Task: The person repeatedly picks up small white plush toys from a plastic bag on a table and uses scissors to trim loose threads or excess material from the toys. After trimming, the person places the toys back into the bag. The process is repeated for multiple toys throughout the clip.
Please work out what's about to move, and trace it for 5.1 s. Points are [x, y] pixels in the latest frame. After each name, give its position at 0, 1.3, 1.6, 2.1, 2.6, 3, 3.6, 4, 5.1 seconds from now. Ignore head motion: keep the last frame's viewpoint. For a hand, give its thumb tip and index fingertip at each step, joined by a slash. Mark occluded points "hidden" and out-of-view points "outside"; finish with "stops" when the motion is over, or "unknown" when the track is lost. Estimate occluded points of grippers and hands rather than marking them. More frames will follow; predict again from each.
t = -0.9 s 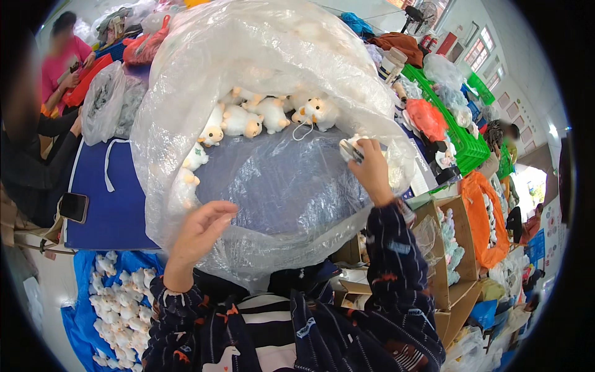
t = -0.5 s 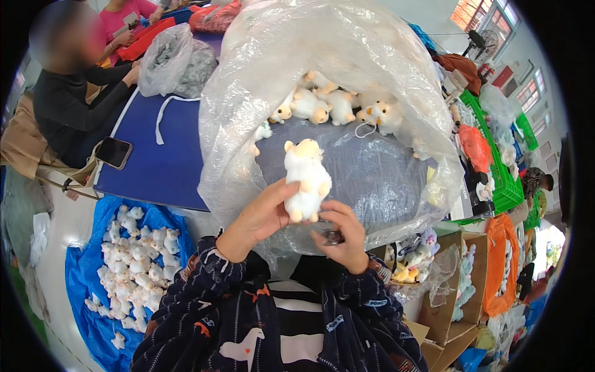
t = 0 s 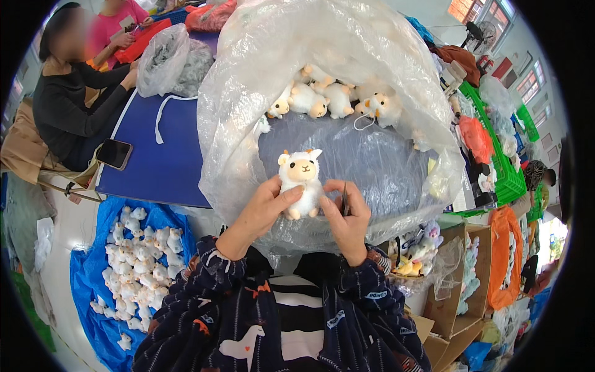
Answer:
small dark thread scissors: [345, 202] [332, 205] [311, 196] [345, 201] [332, 201] [335, 206] [329, 208] [329, 213] [325, 208]
left hand: [299, 188]/[303, 175] [276, 161]/[294, 161] [278, 163]/[295, 165] [279, 160]/[296, 160] [282, 159]/[301, 163] [296, 194]/[289, 177] [274, 213]/[272, 227] [291, 202]/[290, 198] [298, 210]/[293, 200]
right hand: [320, 203]/[327, 188] [322, 212]/[328, 186] [313, 205]/[315, 184] [323, 206]/[327, 186] [318, 199]/[316, 196] [319, 201]/[324, 195] [313, 205]/[317, 199] [312, 213]/[318, 200] [309, 215]/[312, 207]

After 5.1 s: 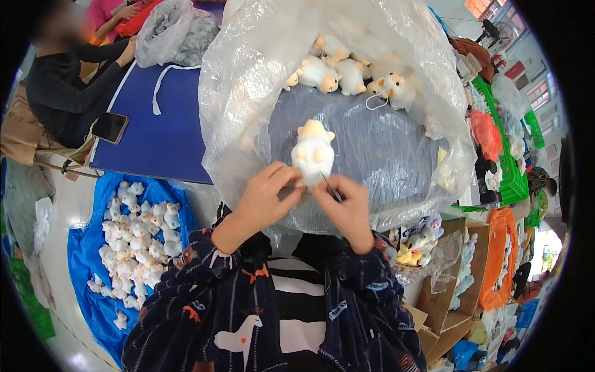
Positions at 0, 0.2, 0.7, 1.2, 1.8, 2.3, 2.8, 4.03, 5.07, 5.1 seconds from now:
white plush sheep with orange horns: [312, 153] [314, 156] [321, 156] [312, 170] [303, 186] [47, 250] hidden hidden hidden hidden
white plush sheep with orange horns: [318, 74] [318, 74] [318, 74] [318, 74] [318, 74] [321, 74] [328, 155] [314, 173] [320, 165] [319, 166]
small dark thread scissors: [332, 190] [359, 203] [347, 178] [343, 191] [342, 185] [337, 86] [349, 185] [346, 204] [367, 174] [366, 174]
left hand: [302, 189]/[298, 178] [302, 184]/[297, 173] [309, 190]/[301, 149] [310, 194]/[309, 162] [295, 198]/[305, 174] [101, 224]/[125, 181] [324, 177]/[323, 138] [305, 204]/[307, 196] [315, 181]/[311, 151] [314, 181]/[311, 151]
right hand: [314, 196]/[318, 187] [337, 211]/[336, 189] [327, 181]/[335, 157] [319, 196]/[329, 169] [321, 182]/[324, 181] [324, 87]/[339, 74] [337, 180]/[341, 152] [325, 196]/[334, 189] [339, 171]/[341, 165] [338, 170]/[340, 164]

